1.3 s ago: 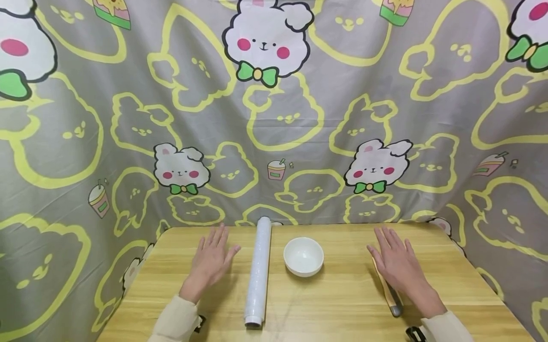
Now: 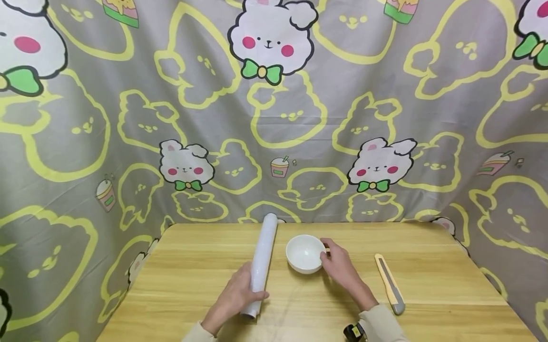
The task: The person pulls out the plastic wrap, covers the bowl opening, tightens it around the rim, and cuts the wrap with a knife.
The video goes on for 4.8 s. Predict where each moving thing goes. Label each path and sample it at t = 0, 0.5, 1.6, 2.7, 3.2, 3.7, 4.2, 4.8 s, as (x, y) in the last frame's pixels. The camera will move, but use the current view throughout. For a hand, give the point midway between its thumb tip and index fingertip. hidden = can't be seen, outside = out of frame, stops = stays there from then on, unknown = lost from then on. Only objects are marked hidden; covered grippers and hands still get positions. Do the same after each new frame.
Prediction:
roll of plastic wrap: (261, 264) (263, 263) (302, 239) (305, 236) (298, 235) stops
white bowl: (306, 254) (314, 261) (306, 270) (299, 269) stops
left hand: (262, 282) (256, 280) (266, 242) (272, 236) (283, 231) (291, 231) stops
right hand: (322, 248) (331, 253) (322, 262) (316, 255) (307, 231) (303, 232) (304, 234) (308, 233)

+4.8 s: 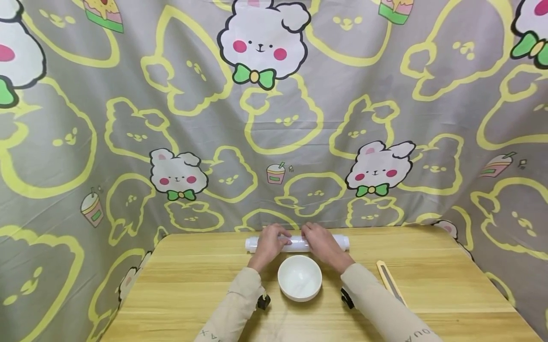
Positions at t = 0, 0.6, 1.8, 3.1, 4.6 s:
left hand: (291, 240) (289, 236) (273, 237) (269, 233) (264, 202)
right hand: (307, 240) (308, 239) (323, 230) (324, 221) (327, 192)

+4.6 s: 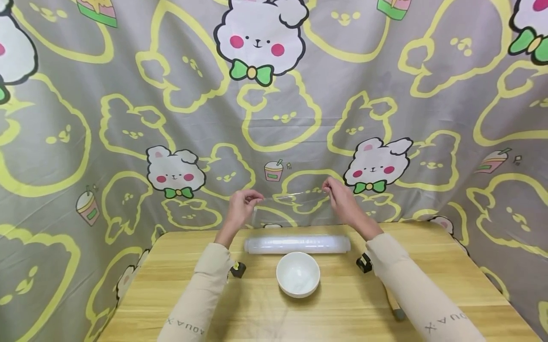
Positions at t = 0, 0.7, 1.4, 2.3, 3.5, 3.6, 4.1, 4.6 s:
left hand: (262, 200) (260, 192) (258, 186) (255, 229) (259, 312) (260, 315) (263, 325) (267, 323)
right hand: (325, 189) (325, 178) (326, 173) (337, 227) (345, 317) (345, 322) (344, 335) (343, 333)

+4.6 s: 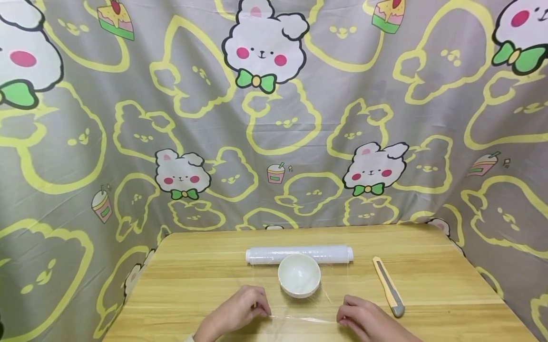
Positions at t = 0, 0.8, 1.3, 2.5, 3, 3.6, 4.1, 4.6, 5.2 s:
roll of plastic wrap: (300, 253) (300, 253) (300, 253) (300, 253) (300, 253) (299, 253) (300, 251) (316, 264) (321, 280)
white bowl: (299, 276) (299, 276) (299, 276) (299, 274) (299, 274) (299, 276) (296, 271) (289, 268) (292, 266)
left hand: (269, 318) (267, 295) (276, 290) (280, 276) (277, 277) (283, 283) (278, 276) (273, 261) (283, 249)
right hand: (342, 326) (334, 301) (325, 288) (320, 278) (326, 278) (326, 241) (326, 249) (330, 273) (324, 284)

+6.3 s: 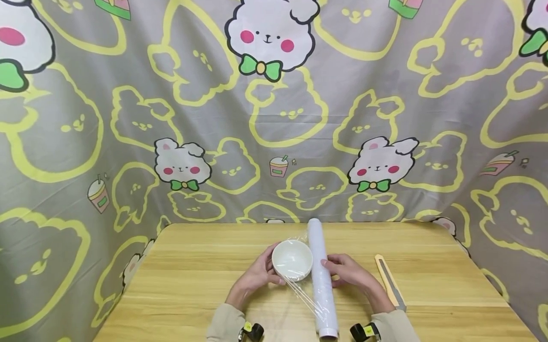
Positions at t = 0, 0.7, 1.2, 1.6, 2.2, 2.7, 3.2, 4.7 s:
roll of plastic wrap: (321, 276) (321, 275) (325, 272) (328, 272) (329, 273) (335, 271) (336, 274) (335, 276)
right hand: (323, 264) (323, 263) (327, 258) (329, 256) (330, 255) (336, 251) (336, 255) (335, 257)

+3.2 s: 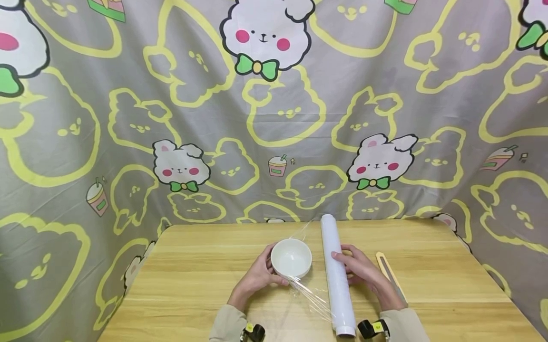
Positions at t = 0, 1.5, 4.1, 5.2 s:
yellow and gray utility knife: (391, 278) (391, 278) hidden (377, 241)

